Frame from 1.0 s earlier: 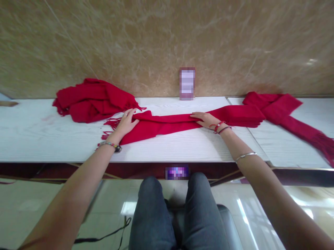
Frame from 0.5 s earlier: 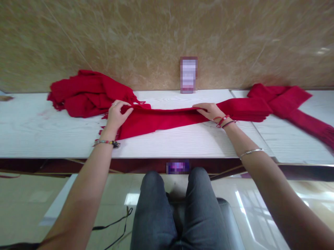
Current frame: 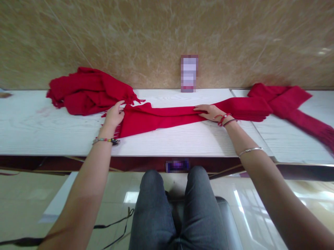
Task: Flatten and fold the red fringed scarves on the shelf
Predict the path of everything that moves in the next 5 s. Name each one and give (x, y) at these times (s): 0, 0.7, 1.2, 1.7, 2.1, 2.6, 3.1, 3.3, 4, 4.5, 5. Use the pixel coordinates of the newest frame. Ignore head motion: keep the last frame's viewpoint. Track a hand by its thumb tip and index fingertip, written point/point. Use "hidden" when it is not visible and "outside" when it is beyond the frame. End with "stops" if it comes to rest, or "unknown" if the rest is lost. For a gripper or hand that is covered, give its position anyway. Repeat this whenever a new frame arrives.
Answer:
red fringed scarf: (176, 117) (175, 116) (169, 118) (169, 125) (168, 124) stops
right hand: (198, 115)/(192, 111) (202, 114)/(195, 113) (198, 118)/(191, 115) (201, 125)/(194, 121) (206, 116)/(201, 108) (238, 111)/(237, 106) (197, 122)/(189, 119) (199, 121)/(192, 119) stops

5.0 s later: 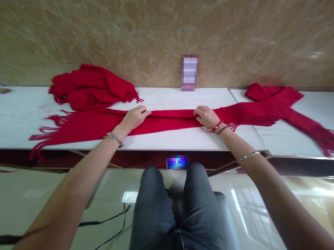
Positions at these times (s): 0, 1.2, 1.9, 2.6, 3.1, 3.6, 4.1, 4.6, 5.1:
red fringed scarf: (172, 119) (172, 120) (171, 120) (173, 120) (172, 120) (171, 127) (171, 122) stops
left hand: (146, 114)/(150, 115) (154, 114)/(159, 116) (154, 115)/(160, 117) (159, 116)/(163, 118) (150, 115)/(157, 111) (143, 122)/(152, 115) (126, 117)/(131, 115) (127, 126)/(136, 116) (120, 118)/(124, 112)
right hand: (197, 117)/(193, 118) (182, 116)/(179, 118) (183, 117)/(179, 118) (183, 117)/(178, 119) (185, 116)/(176, 113) (187, 119)/(177, 117) (189, 122)/(179, 119) (194, 121)/(181, 120) (192, 123)/(182, 121)

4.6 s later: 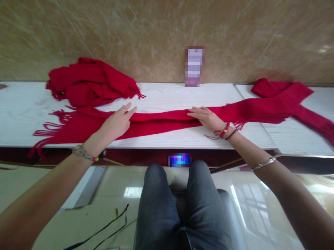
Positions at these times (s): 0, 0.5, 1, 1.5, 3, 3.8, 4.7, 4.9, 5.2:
left hand: (130, 123)/(139, 113) (122, 115)/(126, 109) (121, 120)/(128, 113) (152, 118)/(160, 109) (147, 125)/(156, 116) (148, 130)/(164, 119) (180, 125)/(181, 118) (187, 118)/(186, 108) (186, 120)/(188, 112)
right hand: (199, 119)/(185, 117) (197, 120)/(186, 117) (197, 121)/(186, 119) (198, 117)/(187, 114) (202, 122)/(186, 121) (201, 123)/(188, 123) (201, 127)/(196, 119) (196, 120)/(194, 111) (211, 119)/(209, 111)

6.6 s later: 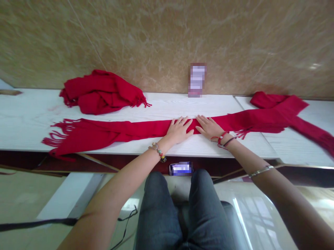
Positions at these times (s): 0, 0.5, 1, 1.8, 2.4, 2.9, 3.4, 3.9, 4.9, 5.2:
right hand: (195, 127)/(194, 117) (204, 121)/(202, 113) (201, 125)/(197, 117) (198, 127)/(194, 119) (190, 133)/(184, 127) (161, 136)/(154, 130) (162, 135)/(155, 128) (165, 132)/(157, 131) (139, 136)/(139, 135) (144, 132)/(142, 135)

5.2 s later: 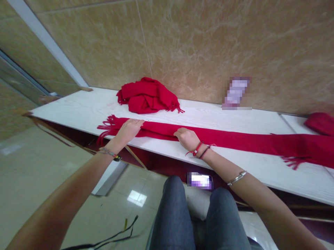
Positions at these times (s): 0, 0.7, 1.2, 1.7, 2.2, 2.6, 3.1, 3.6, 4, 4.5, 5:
left hand: (139, 127)/(144, 123) (140, 132)/(148, 132) (138, 133)/(147, 134) (136, 136)/(142, 140) (134, 138)/(144, 140) (145, 133)/(148, 133) (143, 128)/(150, 128) (137, 133)/(144, 137) (155, 132)/(161, 129) (164, 135)/(171, 130) (170, 132)/(174, 128)
right hand: (178, 136)/(174, 137) (181, 134)/(178, 137) (183, 138)/(178, 140) (184, 139)/(178, 142) (184, 141)/(180, 144) (179, 142)/(174, 140) (180, 138)/(177, 138) (181, 138)/(178, 141) (179, 140)/(176, 143) (181, 138)/(178, 130) (216, 140)/(214, 130)

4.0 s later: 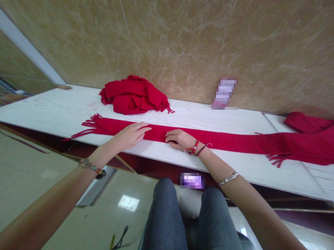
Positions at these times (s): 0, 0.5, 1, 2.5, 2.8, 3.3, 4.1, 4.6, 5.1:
red fringed scarf: (194, 138) (194, 137) (198, 138) (202, 137) (202, 137) (203, 138) (203, 138) (204, 137) (206, 137)
left hand: (142, 135)/(149, 130) (153, 138)/(160, 131) (160, 134)/(164, 129) (188, 139)/(190, 140) (186, 138)/(189, 140) (184, 142)/(193, 144) (194, 150)/(202, 145) (194, 149)/(202, 144) (199, 144)/(204, 142)
right hand: (169, 142)/(166, 145) (171, 140)/(168, 131) (206, 141)/(204, 130) (206, 140)/(204, 144) (206, 139)/(203, 143) (214, 146)/(209, 148) (218, 141)/(215, 131) (249, 143)/(249, 135) (240, 143)/(240, 132)

